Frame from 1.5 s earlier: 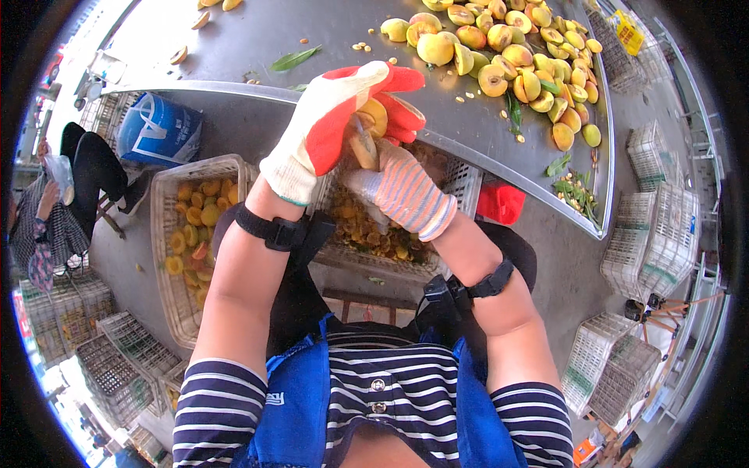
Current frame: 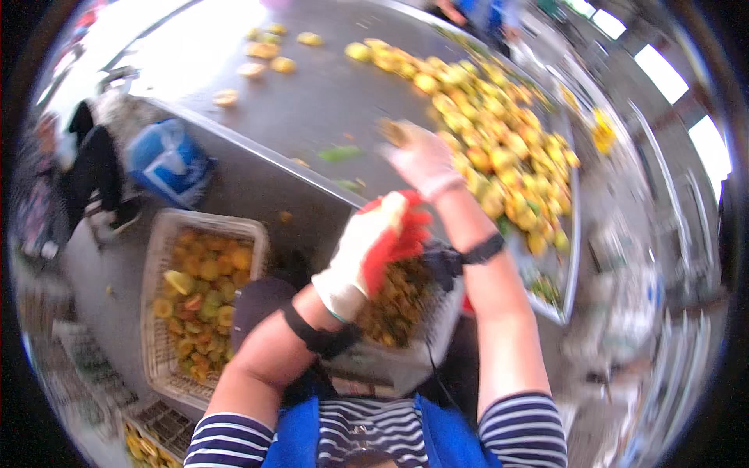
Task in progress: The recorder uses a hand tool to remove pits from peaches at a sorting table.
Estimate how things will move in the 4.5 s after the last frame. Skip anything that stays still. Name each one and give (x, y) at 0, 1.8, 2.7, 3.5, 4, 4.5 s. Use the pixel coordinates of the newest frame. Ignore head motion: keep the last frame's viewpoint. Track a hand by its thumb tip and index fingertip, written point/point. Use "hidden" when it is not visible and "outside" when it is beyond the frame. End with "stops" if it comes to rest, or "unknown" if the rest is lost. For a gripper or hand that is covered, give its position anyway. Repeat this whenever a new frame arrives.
wooden-handled pitting tool: (392, 132) (421, 231) (388, 243) (389, 252) (394, 256) (417, 277)
yellow peach half: hidden (408, 215) (410, 226) (416, 238) (424, 244) (389, 219)
left hand: (398, 203)/(414, 200) (402, 183)/(421, 173) (407, 185)/(427, 193) (440, 206)/(440, 225) (438, 200)/(446, 220) (378, 165)/(410, 169)
right hand: (376, 148)/(387, 135) (404, 235)/(419, 214) (395, 250)/(402, 242) (375, 266)/(372, 251) (380, 282)/(379, 265) (416, 294)/(421, 279)

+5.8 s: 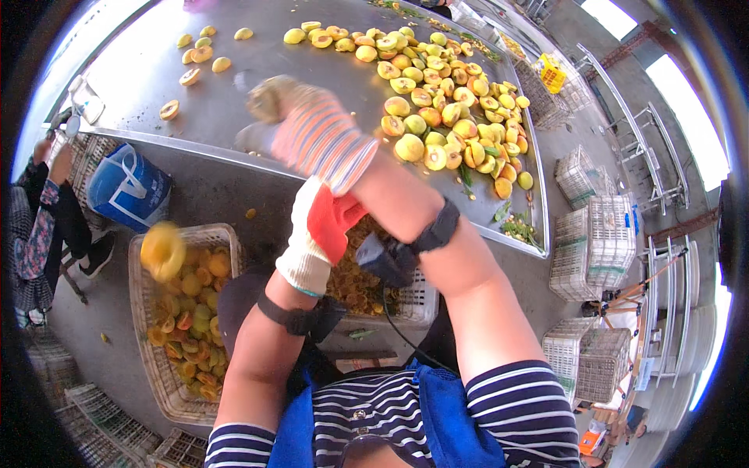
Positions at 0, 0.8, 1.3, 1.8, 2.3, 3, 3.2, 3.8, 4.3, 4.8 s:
wooden-handled pitting tool: (260, 98) (375, 145) (373, 159) (393, 191) (388, 199) (374, 200) (365, 206) (361, 217) (367, 222) (379, 245)
yellow peach half: (392, 125) (366, 147) (361, 162) (374, 183) (380, 200) (363, 189) (363, 193) (377, 194) (391, 198) (366, 194)
left hand: (318, 162)/(345, 150) (294, 143)/(315, 134) (309, 143)/(328, 134) (355, 148)/(372, 137) (369, 156)/(389, 150) (345, 141)/(370, 137) (345, 146)/(371, 143) (379, 147)/(398, 157) (397, 149)/(409, 169) (354, 142)/(388, 149)
right hand: (268, 128)/(275, 108) (372, 153)/(376, 139) (365, 174)/(357, 158) (378, 205)/(388, 182) (381, 198)/(389, 193) (374, 221)/(380, 196) (372, 230)/(376, 206) (352, 238)/(355, 214) (355, 246)/(353, 221) (381, 265)/(381, 240)

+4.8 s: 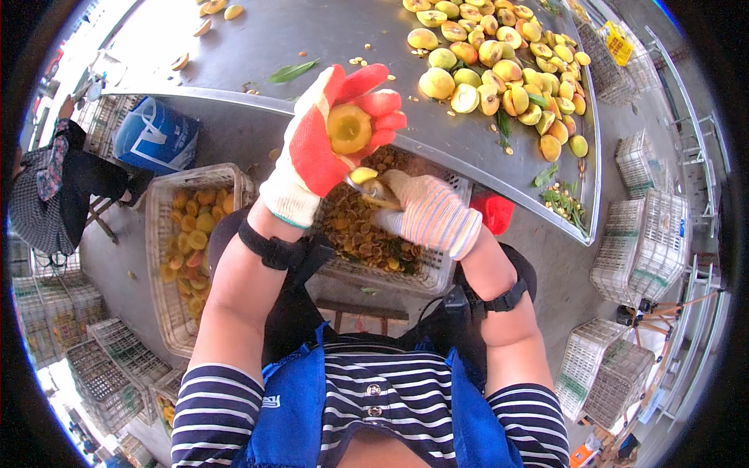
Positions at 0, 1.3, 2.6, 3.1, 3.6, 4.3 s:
wooden-handled pitting tool: (379, 193) (473, 76) (438, 111) (402, 123) (388, 134) (378, 162)
yellow peach half: (437, 83) (400, 119) (390, 115) (375, 109) (358, 115) (362, 121)
left hand: (332, 67)/(384, 76) (330, 76)/(366, 75) (362, 76)/(392, 68) (356, 67)/(387, 56) (336, 64)/(376, 61) (352, 74)/(382, 64)
right hand: (377, 216)/(383, 188) (454, 87)/(465, 86) (410, 114)/(439, 91) (381, 135)/(397, 125) (373, 132)/(379, 156) (370, 140)/(358, 170)

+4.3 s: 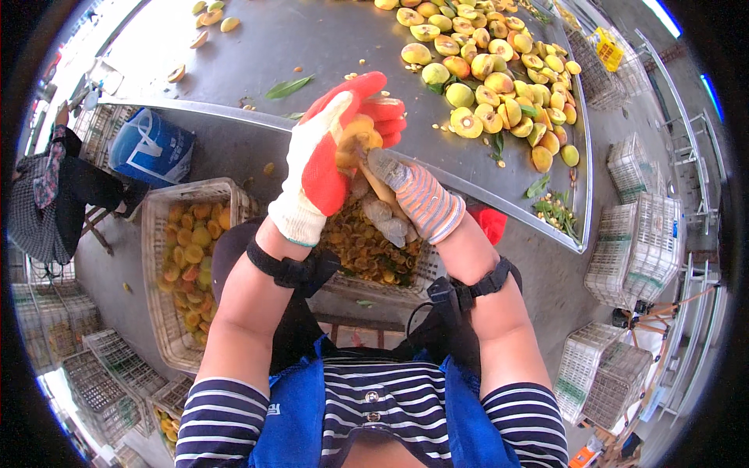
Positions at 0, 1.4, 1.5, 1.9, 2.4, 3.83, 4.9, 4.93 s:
wooden-handled pitting tool: (374, 179) (358, 166) (357, 171) (366, 174) (359, 173) (360, 66) (548, 176) (553, 179)
yellow peach half: (357, 138) (361, 138) (363, 137) (368, 140) (371, 141) (328, 96) hidden hidden
left hand: (349, 93)/(378, 82) (356, 86)/(392, 101) (349, 84)/(387, 98) (353, 91)/(381, 99) (361, 86)/(399, 102) (307, 106)/(344, 87) unknown
right hand: (366, 158)/(355, 187) (339, 196)/(342, 173) (342, 188)/(351, 165) (348, 192)/(351, 168) (335, 203)/(336, 182) (305, 116)/(305, 85) (512, 193)/(533, 182) (516, 197)/(535, 186)

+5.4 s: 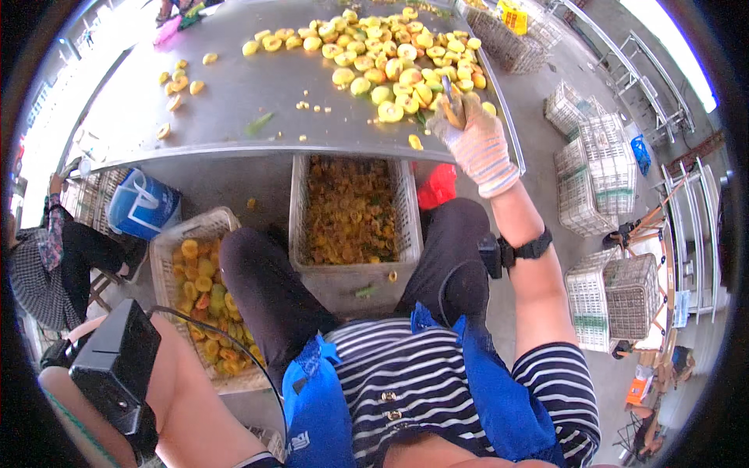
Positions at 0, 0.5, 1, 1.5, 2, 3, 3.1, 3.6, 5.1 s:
wooden-handled pitting tool: (452, 105) (422, 107) (397, 107) (345, 121) (336, 139) (322, 166) (320, 165) (319, 167) (357, 184)
yellow peach half: (390, 112) (376, 121) (362, 130) (348, 139) (313, 145) (310, 150) (313, 149) (313, 144) (302, 148)
right hand: (429, 122)/(444, 110) (411, 117)/(415, 107) (392, 121)/(394, 103) (337, 137)/(339, 116) (336, 154)/(339, 135) (330, 186)/(331, 167) (327, 188)/(328, 168) (312, 188)/(309, 168) (357, 198)/(360, 191)

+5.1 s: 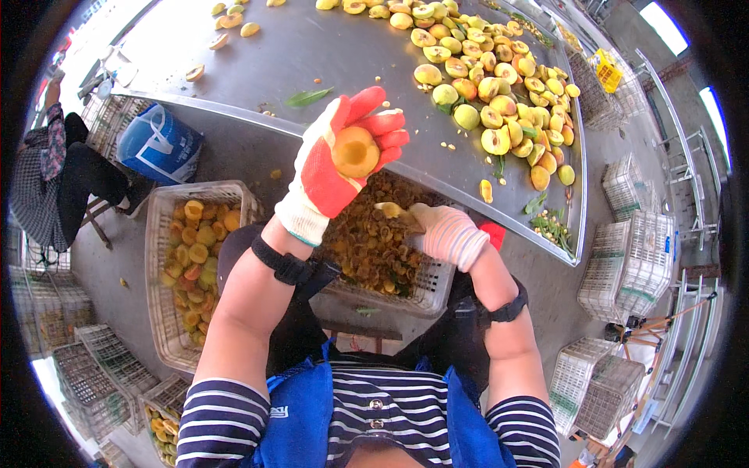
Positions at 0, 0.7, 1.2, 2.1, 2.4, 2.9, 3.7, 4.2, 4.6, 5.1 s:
wooden-handled pitting tool: (405, 219) (422, 202) (394, 159) (502, 162) (500, 129) (483, 126) (374, 180) (375, 173) (372, 186) (370, 194)
yellow peach half: (355, 152) (366, 174) (374, 188) hidden hidden hidden hidden hidden hidden hidden
yellow peach half: (495, 142) (495, 142) (495, 142) (495, 142) (495, 142) (449, 138) (350, 146) (354, 153) (358, 157) (370, 163)
left hand: (343, 99)/(381, 97) (412, 181)/(408, 170) (364, 130)/(403, 137) (390, 137)/(413, 151) (394, 135)/(415, 147) (386, 115)/(404, 105) (331, 97)/(376, 96) (337, 99)/(383, 104) (354, 104)/(392, 120) (381, 109)/(409, 128)
right hand: (400, 238)/(405, 226) (431, 217)/(437, 210) (375, 175)/(391, 161) (484, 170)/(492, 174) (490, 133)/(498, 128) (450, 141)/(458, 133) (358, 192)/(378, 177) (368, 195)/(384, 182) (366, 207)/(375, 189) (351, 220)/(358, 226)

